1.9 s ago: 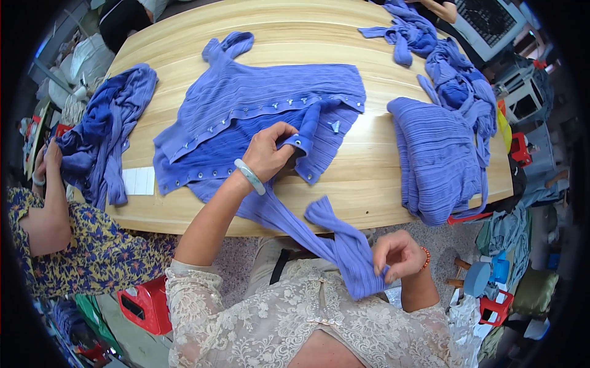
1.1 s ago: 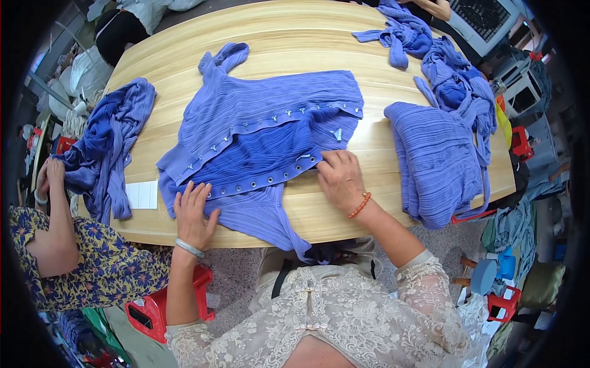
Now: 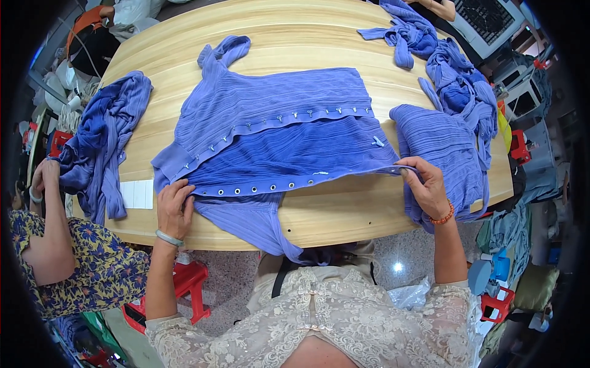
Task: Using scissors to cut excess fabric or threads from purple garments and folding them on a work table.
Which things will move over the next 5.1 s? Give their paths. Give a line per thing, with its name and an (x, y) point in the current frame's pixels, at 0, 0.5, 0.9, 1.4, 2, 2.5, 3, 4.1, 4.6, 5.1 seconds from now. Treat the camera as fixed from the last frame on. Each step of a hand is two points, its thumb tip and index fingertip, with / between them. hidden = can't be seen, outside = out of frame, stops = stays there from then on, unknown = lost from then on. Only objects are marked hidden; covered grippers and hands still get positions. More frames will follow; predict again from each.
purple ribbed cardigan with hook-and-eye fasteners: (267, 143) (279, 141) (266, 135) (273, 137) (262, 125) (261, 132) (277, 156) (280, 157) (275, 147) (271, 150)
left hand: (190, 199)/(190, 187) (173, 181)/(172, 181) (176, 168)/(174, 167) (164, 161)/(165, 158) (161, 146)/(160, 136) (260, 258)/(262, 244) (232, 270)/(235, 258) (180, 210)/(183, 196) (172, 166)/(174, 160) (258, 250)/(247, 234)
right hand: (404, 171)/(398, 165) (388, 126)/(384, 124) (376, 114)/(376, 112) (368, 107)/(368, 99) (361, 88)/(364, 78) (369, 131)/(366, 123) (376, 184)/(377, 166) (380, 177)/(381, 170) (376, 141)/(376, 134) (365, 200)/(367, 186)

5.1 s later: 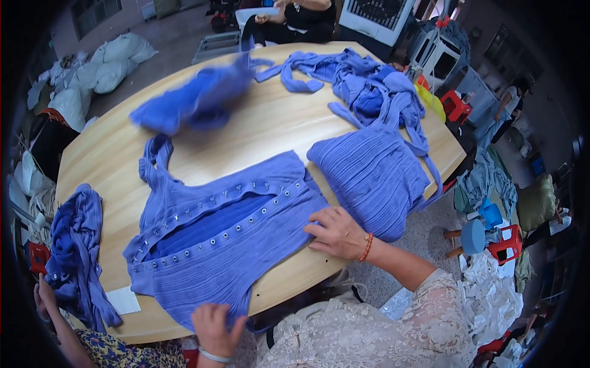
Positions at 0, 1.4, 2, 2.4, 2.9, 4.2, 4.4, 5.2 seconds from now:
purple ribbed cardigan with hook-and-eye fasteners: (214, 230) (226, 231) (214, 230) (221, 240) (222, 229) (220, 238) (220, 238) (221, 250)
left hand: (240, 317)/(224, 307) (230, 269)/(230, 259) (274, 196)/(274, 192) (223, 203)/(227, 187) (151, 240)/(152, 229) (132, 270)/(135, 257) (133, 273)/(136, 262) (278, 243)/(277, 218)
right hand: (314, 240)/(311, 228) (311, 202)/(311, 190) (290, 208)/(291, 188) (296, 162)/(289, 158) (283, 139)/(277, 136) (320, 195)/(315, 189) (317, 197)/(315, 187) (276, 175)/(276, 176)

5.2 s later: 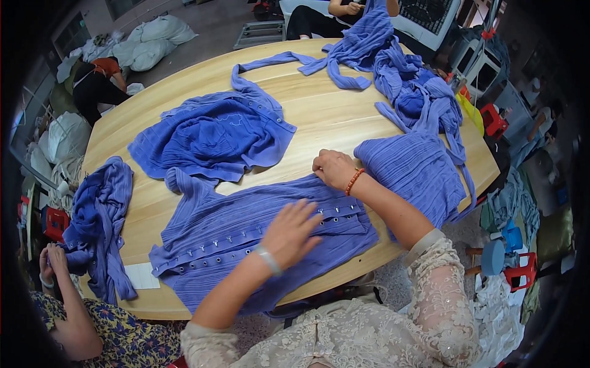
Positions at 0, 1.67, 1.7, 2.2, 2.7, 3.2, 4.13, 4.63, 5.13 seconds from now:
purple ribbed cardigan with hook-and-eye fasteners: (254, 239) (240, 248) (239, 247) (231, 247) (220, 250) (213, 249) (251, 234) (274, 231) (291, 225)
left hand: (313, 238)/(316, 214) (364, 236)/(359, 204) (363, 235)/(358, 204) (160, 242)/(154, 231) (157, 254)/(154, 252) (153, 248)/(149, 242) (183, 271)/(177, 257) (233, 243)/(234, 226) (331, 181)/(335, 180)
right hand: (317, 170)/(318, 171) (255, 195)/(243, 179) (255, 194)/(243, 178) (204, 186)/(199, 186) (175, 178)/(170, 177) (183, 219)/(165, 204) (345, 218)/(352, 216) (357, 235)/(363, 223) (343, 237)/(348, 229)

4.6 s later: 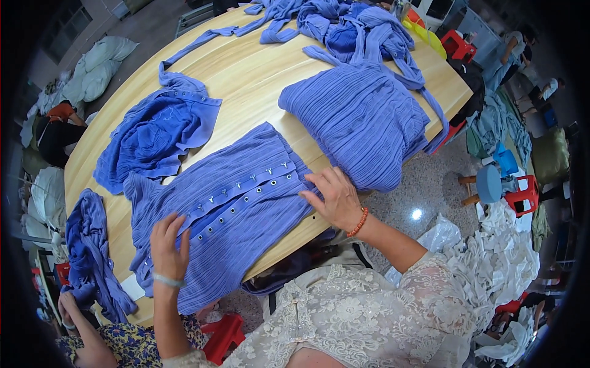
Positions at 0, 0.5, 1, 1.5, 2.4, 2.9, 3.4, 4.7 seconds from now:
purple ribbed cardigan with hook-and-eye fasteners: (217, 212) (234, 200) (235, 200) (235, 206) (216, 213) (208, 224) (202, 224) (206, 220)
left hand: (187, 233)/(182, 217) (268, 142)/(273, 140) (266, 140)/(272, 127) (277, 165)/(278, 159) (218, 221)/(212, 210) (179, 267)/(173, 255) (168, 266)/(162, 262) (198, 261)/(170, 243)
right hand: (308, 192)/(311, 178) (293, 198)/(296, 189) (292, 186)/(294, 181) (294, 193)/(303, 184) (301, 186)/(301, 177) (274, 178)/(269, 169) (275, 166)/(274, 161) (266, 186)/(254, 162)

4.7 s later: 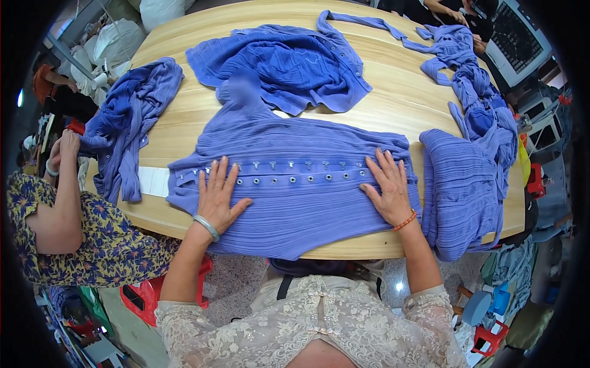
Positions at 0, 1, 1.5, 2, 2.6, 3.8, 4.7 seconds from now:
purple ribbed cardigan with hook-and-eye fasteners: (290, 173) (272, 180) (270, 182) (287, 183) (287, 174) (270, 174) (286, 180)
left hand: (248, 201)/(234, 166) (201, 199)/(197, 187) (202, 210)/(201, 200) (216, 205)/(214, 196) (212, 157)/(213, 165) (202, 186)/(206, 179) (205, 186)/(205, 178)
right hand: (364, 186)/(369, 160) (271, 195)/(271, 191) (213, 201)/(207, 189) (229, 193)/(228, 188) (225, 193)/(223, 188) (210, 183)/(216, 182) (212, 191)/(222, 190)

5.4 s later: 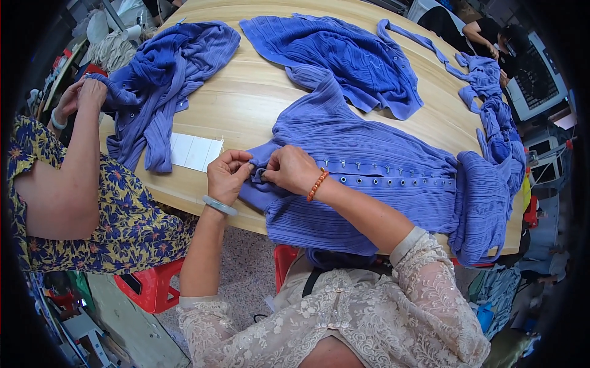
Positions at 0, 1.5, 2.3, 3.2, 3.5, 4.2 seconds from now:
left hand: (251, 164)/(251, 155) (264, 164)/(263, 165) (276, 165)/(277, 161) (276, 163)/(275, 164) (275, 161)/(275, 162) (292, 165)/(293, 162)
right hand: (266, 175)/(274, 173) (274, 173)/(278, 173) (288, 173)/(291, 170) (289, 172)/(294, 172) (296, 179)/(301, 175) (304, 176)/(309, 173)

